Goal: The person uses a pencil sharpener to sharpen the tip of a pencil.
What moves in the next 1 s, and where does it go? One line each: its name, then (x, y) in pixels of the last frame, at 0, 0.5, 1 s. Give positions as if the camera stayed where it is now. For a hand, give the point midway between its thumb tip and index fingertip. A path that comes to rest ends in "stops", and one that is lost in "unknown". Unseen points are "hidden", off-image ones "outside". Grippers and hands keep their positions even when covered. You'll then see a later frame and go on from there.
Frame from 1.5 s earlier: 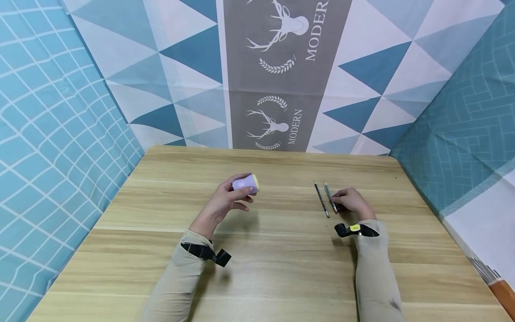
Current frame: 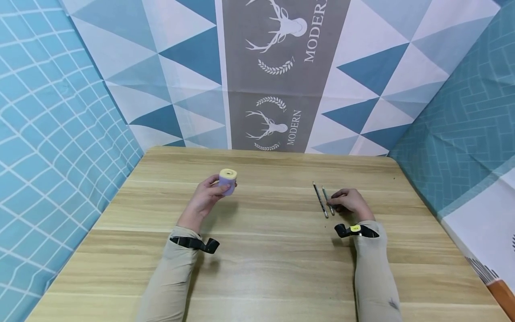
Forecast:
purple pencil sharpener with yellow top: (227, 182) (212, 181) (210, 185)
left hand: (224, 182) (208, 181) (205, 186)

